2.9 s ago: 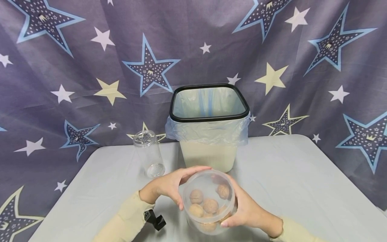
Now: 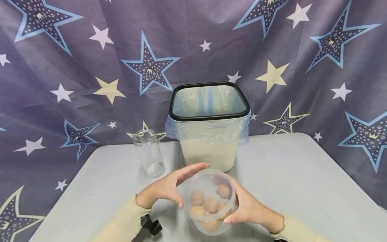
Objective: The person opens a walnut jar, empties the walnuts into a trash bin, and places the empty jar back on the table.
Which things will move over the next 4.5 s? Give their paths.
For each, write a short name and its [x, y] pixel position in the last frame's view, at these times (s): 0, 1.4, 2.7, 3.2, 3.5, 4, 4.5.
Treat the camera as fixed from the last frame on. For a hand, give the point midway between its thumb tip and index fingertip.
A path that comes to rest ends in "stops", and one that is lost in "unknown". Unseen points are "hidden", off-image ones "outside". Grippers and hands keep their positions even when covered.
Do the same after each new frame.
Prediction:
clear plastic jar with walnuts: [210, 208] [212, 192] [217, 182] [213, 195] [210, 204] [211, 205] [211, 195]
large translucent round lid: [209, 194] [211, 183] [216, 173] [213, 185] [210, 191] [210, 193] [210, 186]
left hand: [190, 182] [195, 178] [196, 169] [192, 173] [192, 180] [194, 182] [194, 179]
right hand: [215, 194] [215, 185] [220, 176] [218, 187] [216, 192] [216, 193] [214, 188]

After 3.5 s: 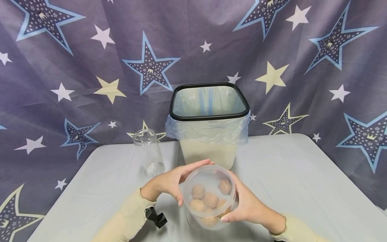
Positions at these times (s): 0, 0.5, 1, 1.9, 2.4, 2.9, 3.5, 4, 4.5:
clear plastic jar with walnuts: [210, 203] [210, 204] [210, 194] [215, 183] [215, 181] [213, 189] [211, 200] [211, 200] [212, 191]
large translucent round lid: [209, 190] [210, 192] [210, 185] [213, 175] [214, 174] [212, 180] [211, 188] [211, 189] [212, 183]
left hand: [192, 179] [194, 181] [193, 178] [199, 173] [197, 172] [192, 172] [194, 178] stops
right hand: [215, 191] [215, 192] [214, 188] [216, 178] [217, 178] [217, 183] [217, 189] [217, 190] [216, 185]

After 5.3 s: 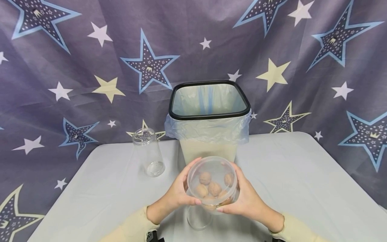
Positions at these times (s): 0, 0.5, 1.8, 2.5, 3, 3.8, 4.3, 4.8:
clear plastic jar with walnuts: [213, 187] [213, 187] [231, 188] [246, 176] [259, 168] [271, 156] [276, 145] [278, 135]
large translucent round lid: [212, 180] [212, 179] [190, 176] [171, 181] [167, 191] stops
left hand: [196, 176] [196, 176] [176, 176] [160, 178] [156, 184] [156, 183] [159, 165] [160, 138]
right hand: [216, 183] [217, 184] [232, 184] [248, 176] [261, 167] [272, 154] [276, 143] [277, 134]

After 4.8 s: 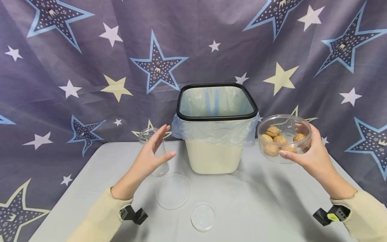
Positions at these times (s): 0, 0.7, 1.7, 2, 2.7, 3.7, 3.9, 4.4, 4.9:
clear plastic jar with walnuts: [285, 138] [290, 129] [296, 118] [295, 117] [289, 108] [278, 90] [276, 87] [273, 83] [269, 81]
left hand: [168, 138] [177, 102] [187, 98] [187, 100] stops
right hand: [284, 137] [293, 126] [298, 116] [297, 115] [289, 104] [278, 89] [277, 87] [274, 82] [269, 81]

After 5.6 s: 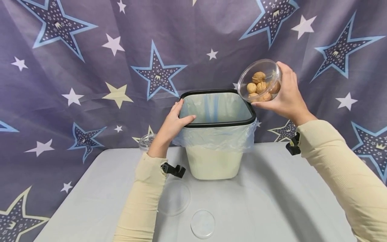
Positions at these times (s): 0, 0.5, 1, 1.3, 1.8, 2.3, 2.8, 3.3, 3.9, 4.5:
clear plastic jar with walnuts: [261, 83] [259, 80] [256, 79] [256, 78] [253, 80] stops
right hand: [260, 85] [258, 84] [255, 83] [257, 83] [252, 84] stops

